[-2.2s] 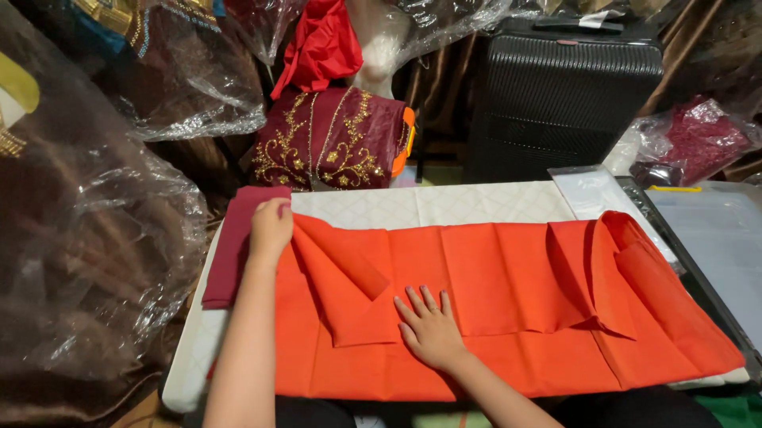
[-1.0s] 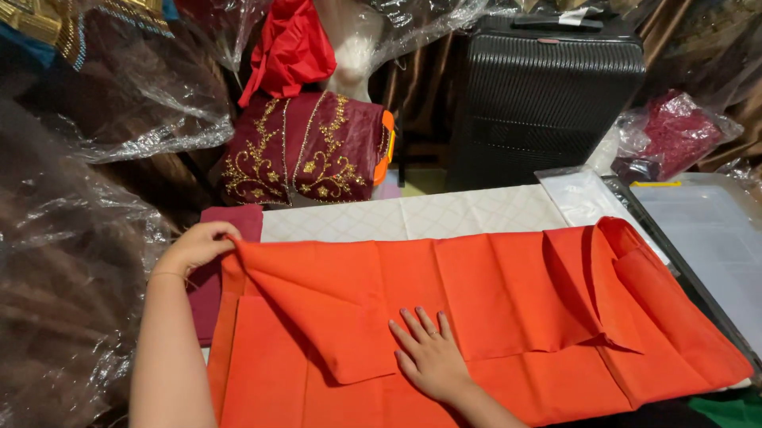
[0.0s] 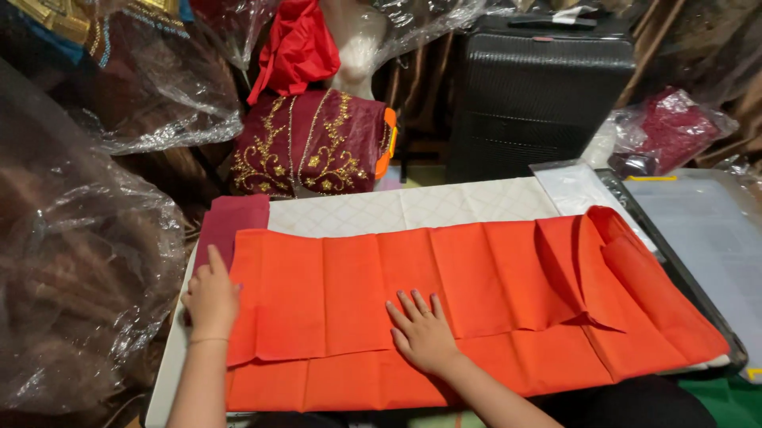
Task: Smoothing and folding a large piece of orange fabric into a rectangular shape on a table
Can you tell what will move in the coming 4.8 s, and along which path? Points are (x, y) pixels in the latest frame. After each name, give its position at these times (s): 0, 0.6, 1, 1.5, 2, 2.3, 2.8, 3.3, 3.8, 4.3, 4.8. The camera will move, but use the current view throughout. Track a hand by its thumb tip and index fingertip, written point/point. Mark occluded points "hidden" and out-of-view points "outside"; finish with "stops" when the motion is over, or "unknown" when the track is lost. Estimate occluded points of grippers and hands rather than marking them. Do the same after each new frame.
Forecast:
large orange fabric: (450, 311) (439, 312) (435, 305) (437, 306) (428, 304) (426, 307) (430, 309) (430, 306) (430, 307) (427, 310) (414, 304)
left hand: (242, 283)/(216, 245) (420, 320)/(404, 286) (559, 341)/(554, 299) (572, 350)/(566, 304) (564, 349)/(569, 308) (592, 342)/(595, 302) (610, 356)/(602, 317) (614, 352)/(603, 318) (591, 355)/(606, 308) (630, 370)/(620, 331) (634, 376)/(618, 336)
right hand: (394, 331)/(392, 301) (503, 320)/(497, 294) (591, 307)/(581, 280) (571, 326)/(580, 292) (672, 310)/(678, 311) (668, 319)/(676, 319) (657, 313)/(687, 318) (655, 324)/(654, 313) (619, 330)/(613, 315) (639, 342)/(626, 335) (581, 276)/(591, 251)

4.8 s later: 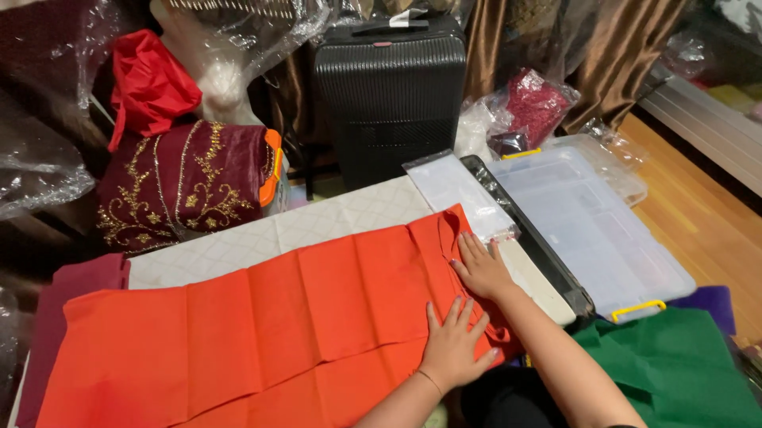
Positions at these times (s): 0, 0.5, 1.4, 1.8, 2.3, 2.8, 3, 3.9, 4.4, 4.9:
large orange fabric: (298, 333) (296, 337) (288, 333) (287, 337) (288, 317) (284, 321) (285, 327) (295, 343) (307, 344) (308, 346)
left hand: (497, 351)/(484, 315) (493, 350)/(482, 316) (493, 347)/(484, 304) (462, 311)/(461, 285) (412, 245)/(411, 227) (430, 245)/(408, 222) (432, 252)/(411, 222) (394, 400)/(386, 338) (196, 425)/(151, 415) outside/(304, 388)
right hand: (456, 263)/(462, 237) (447, 247)/(451, 223) (500, 318)/(498, 305) (485, 292)/(503, 285) (488, 293)/(503, 276) (487, 289)/(502, 272) (487, 289)/(503, 271) (491, 293)/(511, 296) (500, 300)/(520, 300) (509, 298)/(516, 290)

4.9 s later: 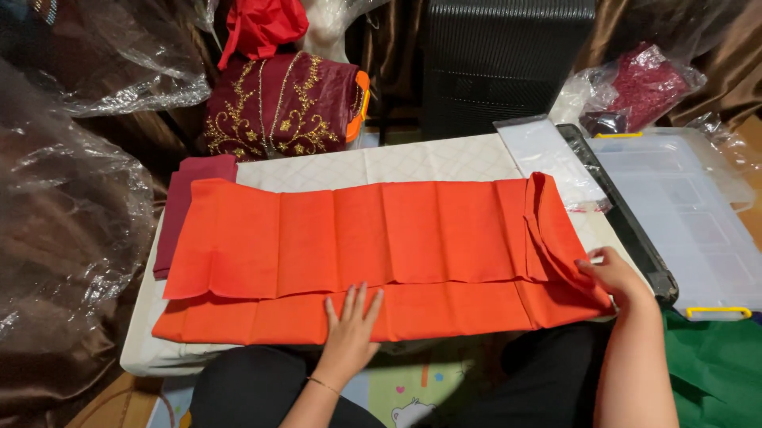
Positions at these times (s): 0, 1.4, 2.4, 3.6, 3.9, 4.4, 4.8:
large orange fabric: (381, 262) (399, 201) (372, 256) (403, 247) (400, 248) (390, 249) (387, 245)
left hand: (375, 343)/(378, 291) (150, 230)/(175, 227) (254, 177)/(257, 162) (218, 286)/(203, 286) (218, 294)/(219, 270) (228, 290)/(220, 250) (232, 282)/(219, 257)
right hand: (580, 264)/(588, 259) (664, 180)/(668, 154) (553, 189)/(558, 185) (314, 267)/(306, 244) (264, 282)/(264, 258) (262, 262)/(248, 231) (208, 219)/(201, 197)

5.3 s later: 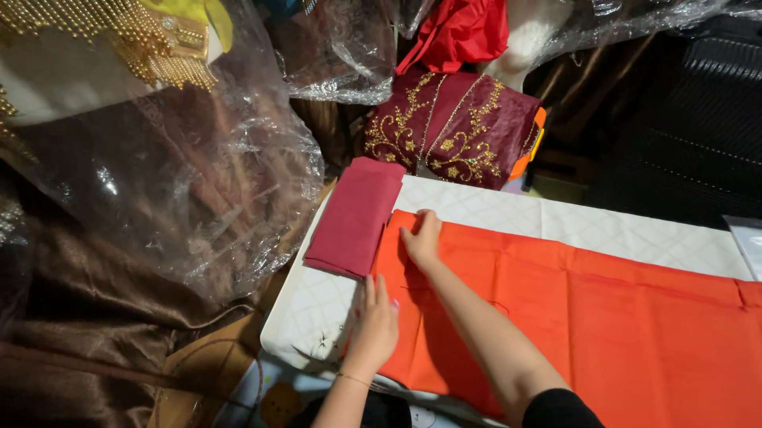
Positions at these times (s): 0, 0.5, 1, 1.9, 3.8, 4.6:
large orange fabric: (571, 342) (572, 352) (580, 349) (564, 355) (471, 295) (466, 304)
left hand: (391, 307)/(378, 280) (367, 285)/(370, 289) (384, 295)/(372, 281) outside/(583, 400) outside outside
right hand: (404, 230)/(418, 213) (409, 308)/(418, 281) (410, 315)/(418, 287) outside (387, 304)/(390, 295) (517, 332)/(526, 303)

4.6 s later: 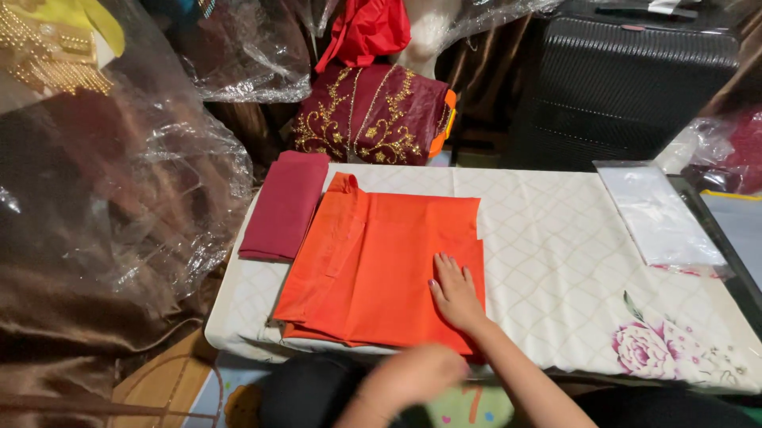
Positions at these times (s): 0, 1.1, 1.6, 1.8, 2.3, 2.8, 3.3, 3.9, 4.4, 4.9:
large orange fabric: (387, 267) (385, 270) (384, 266) (385, 270) (386, 270) (445, 253) (497, 272) (495, 274) (490, 277) (491, 270)
left hand: (458, 373)/(452, 380) (271, 302)/(275, 289) (279, 294)/(271, 289) (278, 283)/(273, 285) (298, 298)/(280, 280) (342, 285)/(331, 264) (412, 299)/(390, 269) (491, 300)/(483, 275) (435, 258)/(423, 239) (447, 256)/(435, 230)
right hand: (432, 283)/(438, 256) (428, 283)/(432, 260) (428, 283)/(432, 259) (437, 283)/(437, 259) (460, 277)/(473, 266) (547, 262)/(557, 245) (590, 283)/(610, 255) (490, 304)/(482, 278) (493, 306)/(479, 277) (462, 270)/(467, 251)

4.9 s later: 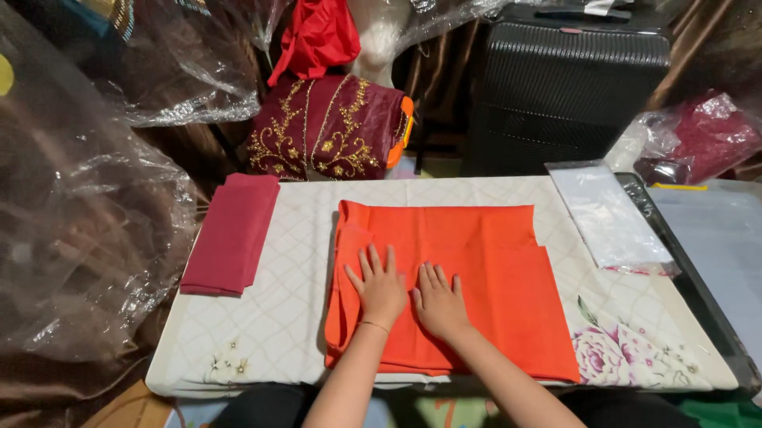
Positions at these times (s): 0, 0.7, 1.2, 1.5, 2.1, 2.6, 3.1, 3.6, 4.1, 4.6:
large orange fabric: (446, 285) (444, 285) (443, 283) (443, 284) (450, 289) (446, 291) (448, 296) (448, 287) (471, 262) (444, 298)
left hand: (400, 275)/(388, 248) (409, 278)/(398, 255) (407, 277)/(398, 252) (406, 278)/(397, 254) (389, 310)/(386, 276) (457, 389)/(444, 337) (455, 388)/(444, 336) (402, 357)/(419, 322) (345, 231)/(357, 219) (404, 210)/(391, 193)
right hand: (416, 289)/(422, 267) (408, 235)/(417, 216) (410, 253)/(416, 232) (415, 300)/(417, 274) (420, 303)/(422, 277) (550, 326)/(568, 317) (574, 331)/(561, 314) (544, 306)/(550, 291) (610, 279)/(603, 260) (553, 249)/(553, 247)

